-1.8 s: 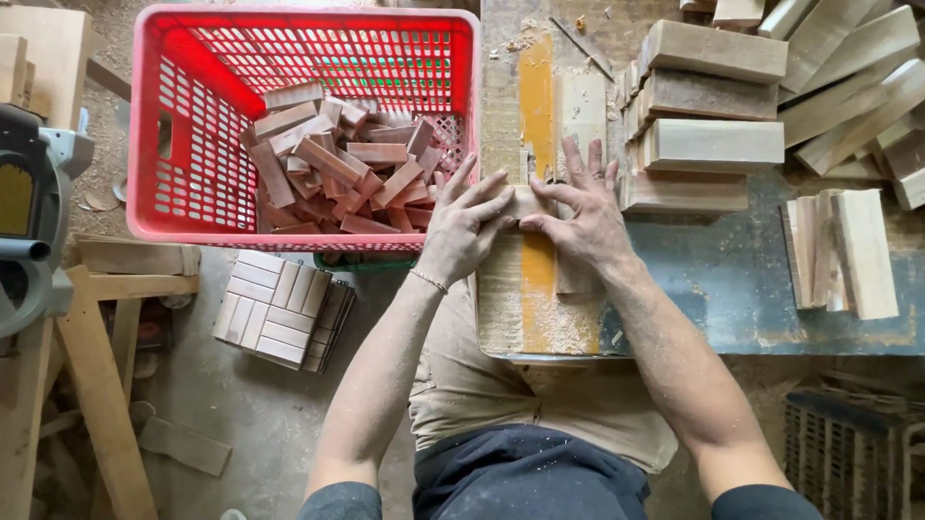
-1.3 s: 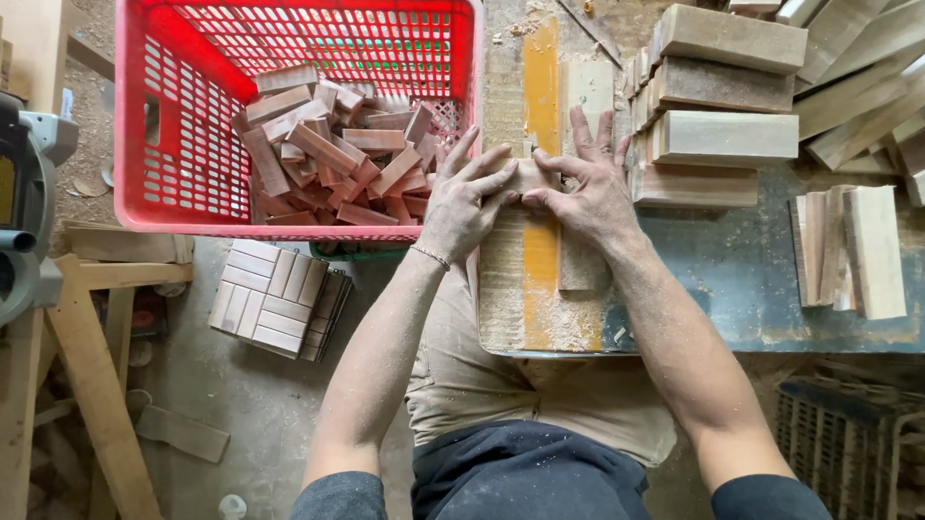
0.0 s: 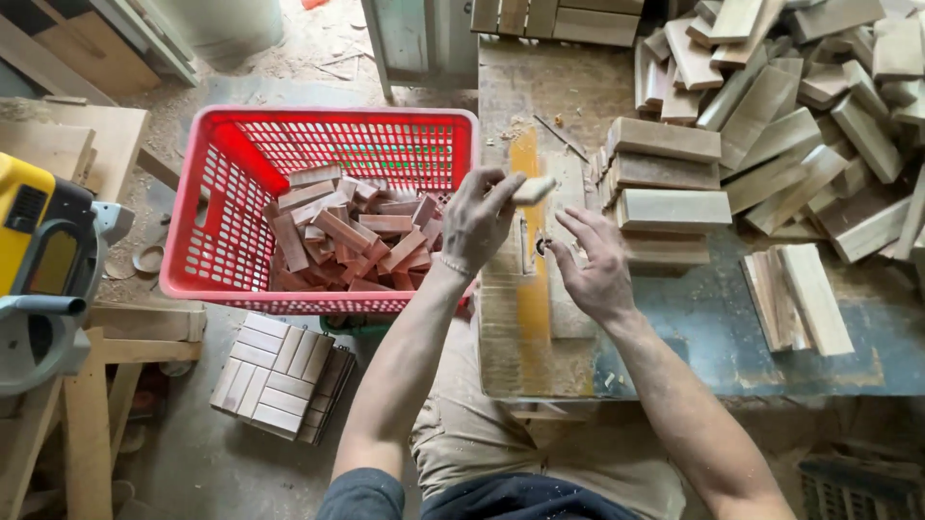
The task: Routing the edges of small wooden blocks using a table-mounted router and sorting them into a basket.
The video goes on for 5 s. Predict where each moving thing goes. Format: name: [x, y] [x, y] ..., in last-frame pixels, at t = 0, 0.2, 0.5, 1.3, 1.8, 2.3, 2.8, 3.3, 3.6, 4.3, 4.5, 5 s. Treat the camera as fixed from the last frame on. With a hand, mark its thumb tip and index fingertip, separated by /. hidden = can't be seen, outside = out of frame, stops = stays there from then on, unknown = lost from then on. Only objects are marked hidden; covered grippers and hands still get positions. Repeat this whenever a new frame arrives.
small wooden block: [526, 191] [528, 269] [506, 312] [524, 277] [519, 234] [516, 189] [528, 227] [553, 279] [553, 281] [357, 170] hidden hidden
left hand: [514, 192]/[525, 176] [545, 287]/[542, 264] [492, 300]/[469, 276] [511, 291]/[512, 269] [509, 249]/[510, 227] [506, 200]/[507, 181] [506, 212]/[513, 200] [526, 266]/[526, 256] [500, 246]/[524, 266] [370, 226]/[377, 236] [488, 259]/[477, 237] [658, 302]/[625, 245]
right hand: [550, 244]/[558, 213] [525, 297]/[549, 248] [519, 334]/[516, 288] [521, 290]/[521, 261] [516, 253]/[521, 216] [518, 199]/[516, 170] [575, 234]/[574, 202] [632, 236]/[631, 249] [610, 283]/[607, 262] [644, 265]/[649, 249] [681, 261]/[690, 248] [695, 288]/[728, 247]

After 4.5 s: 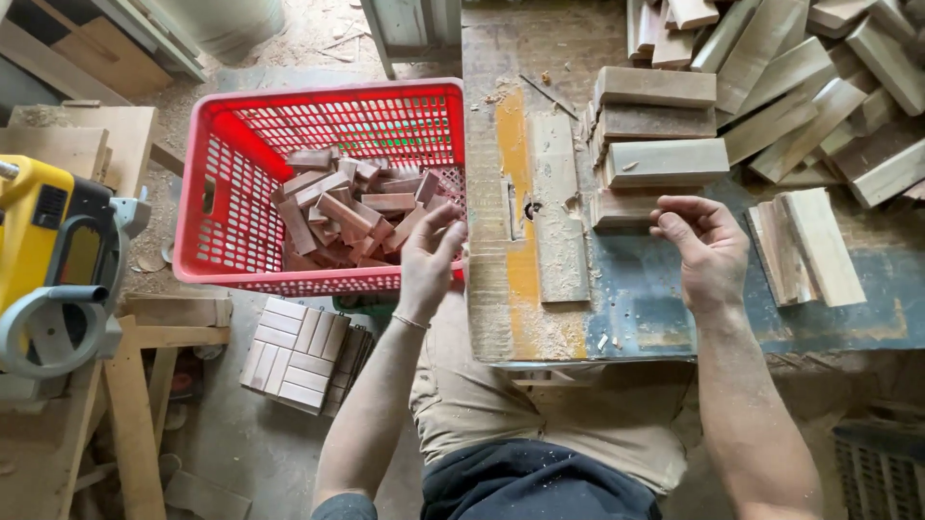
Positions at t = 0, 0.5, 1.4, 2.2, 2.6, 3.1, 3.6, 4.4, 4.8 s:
small wooden block: [636, 207] [658, 206] [498, 276] [512, 227] [509, 211] [506, 200] [505, 193] [504, 146] [506, 154]
left hand: [465, 225]/[454, 204] [643, 259]/[609, 202] [463, 265]/[448, 273] [500, 239]/[495, 211] [501, 229]/[496, 199] [495, 214]/[493, 186] [495, 207]/[494, 179] [502, 160]/[496, 132] [485, 155]/[499, 150]
right hand: [663, 213]/[672, 200] [686, 242]/[721, 197] [498, 300]/[513, 246] [501, 240]/[505, 206] [498, 230]/[502, 193] [500, 217]/[500, 180] [499, 212]/[498, 173] [494, 166]/[499, 124] [536, 169]/[551, 116]

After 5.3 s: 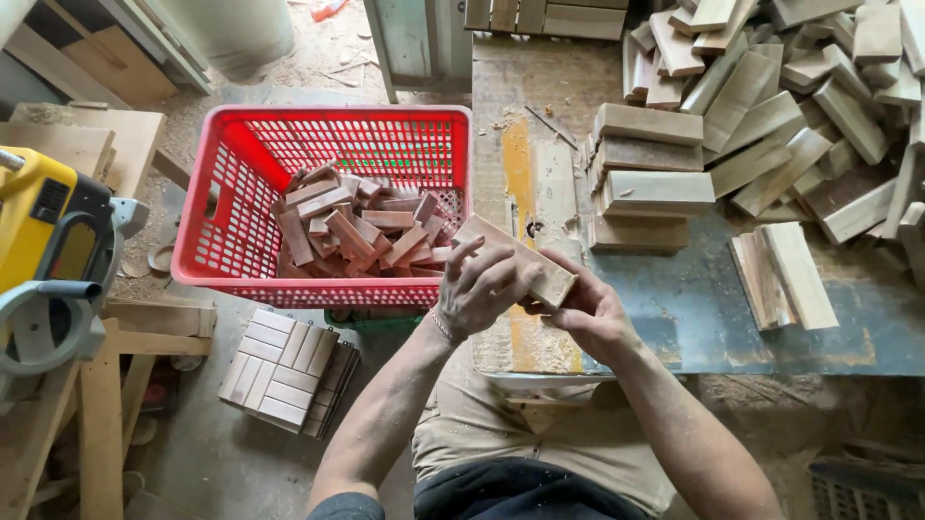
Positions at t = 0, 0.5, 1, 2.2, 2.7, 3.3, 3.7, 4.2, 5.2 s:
small wooden block: [516, 261] [531, 266] [383, 191] hidden hidden hidden hidden hidden hidden
small wooden block: [642, 231] [642, 231] [642, 231] [494, 264] [503, 281] [513, 238] [511, 218] [511, 201] [499, 226]
left hand: [522, 274]/[536, 270] [488, 259]/[442, 238] [385, 212]/[369, 159] [459, 283]/[440, 257] [501, 301]/[491, 264] [501, 252]/[496, 224] [497, 231]/[496, 205] [496, 218]/[497, 190] [506, 229]/[483, 211]
right hand: [552, 321]/[549, 254] [568, 305]/[569, 264] [604, 277]/[599, 251] [526, 287]/[536, 243] [507, 305]/[514, 263] [506, 251]/[509, 221] [511, 237]/[509, 204] [508, 217]/[508, 185] [502, 266]/[529, 209]

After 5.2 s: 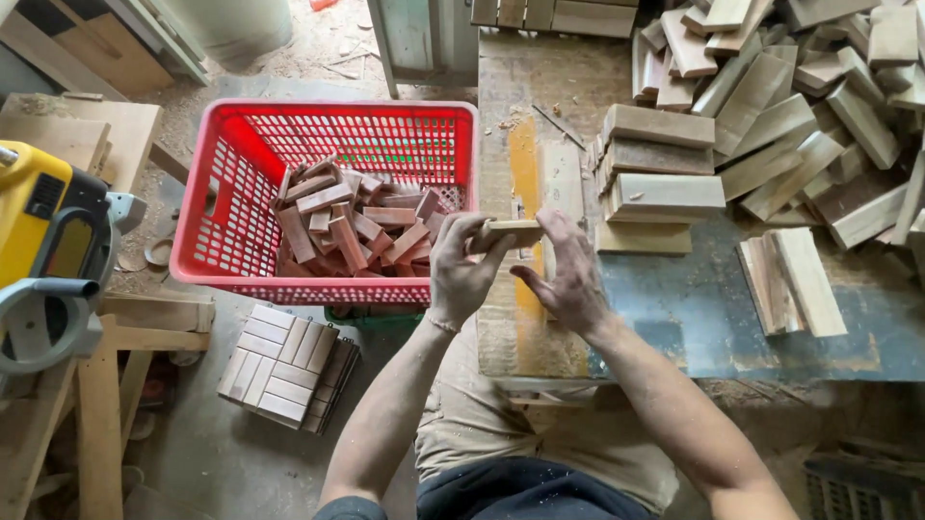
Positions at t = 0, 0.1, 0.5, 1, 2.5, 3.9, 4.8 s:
small wooden block: [506, 233] [503, 270] [499, 301] [514, 248] [517, 271] hidden hidden
small pale wooden block: [645, 237] [645, 237] [645, 237] [645, 237] [645, 237] [579, 255] [514, 274]
left hand: [514, 236]/[491, 218] [500, 265]/[470, 228] [485, 300]/[452, 260] [506, 261]/[503, 234] [479, 274]/[492, 267] [574, 307]/[546, 259] [505, 286]/[505, 261]
right hand: [509, 273]/[536, 215] [511, 293]/[525, 247] [508, 322]/[516, 282] [507, 261]/[515, 231] [552, 256]/[547, 218] [619, 297]/[642, 257] [515, 290]/[517, 253]

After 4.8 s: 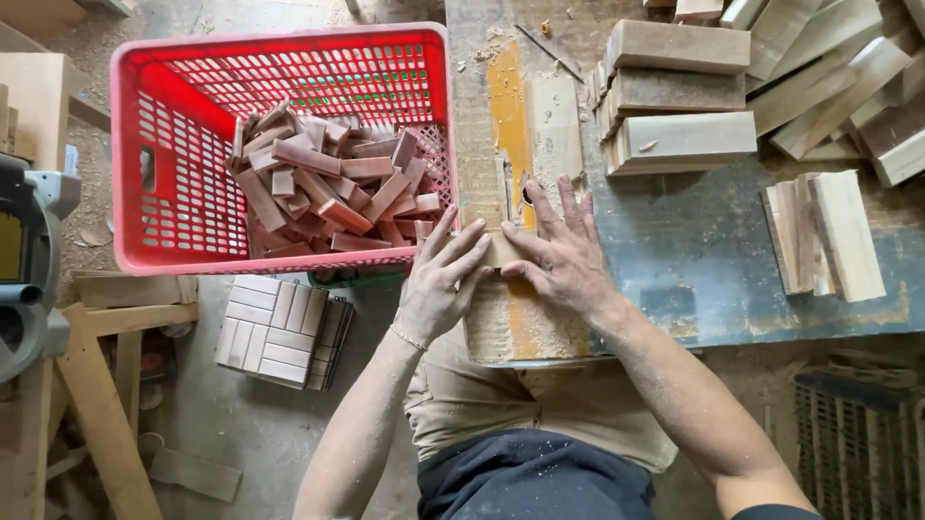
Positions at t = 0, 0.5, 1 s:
small pale wooden block: [503, 248] [498, 170] [496, 104]
left hand: [492, 268]/[490, 239] [487, 191]/[484, 164] [480, 120]/[483, 90]
right hand: [504, 272]/[505, 226] [495, 192]/[498, 154] [494, 121]/[490, 87]

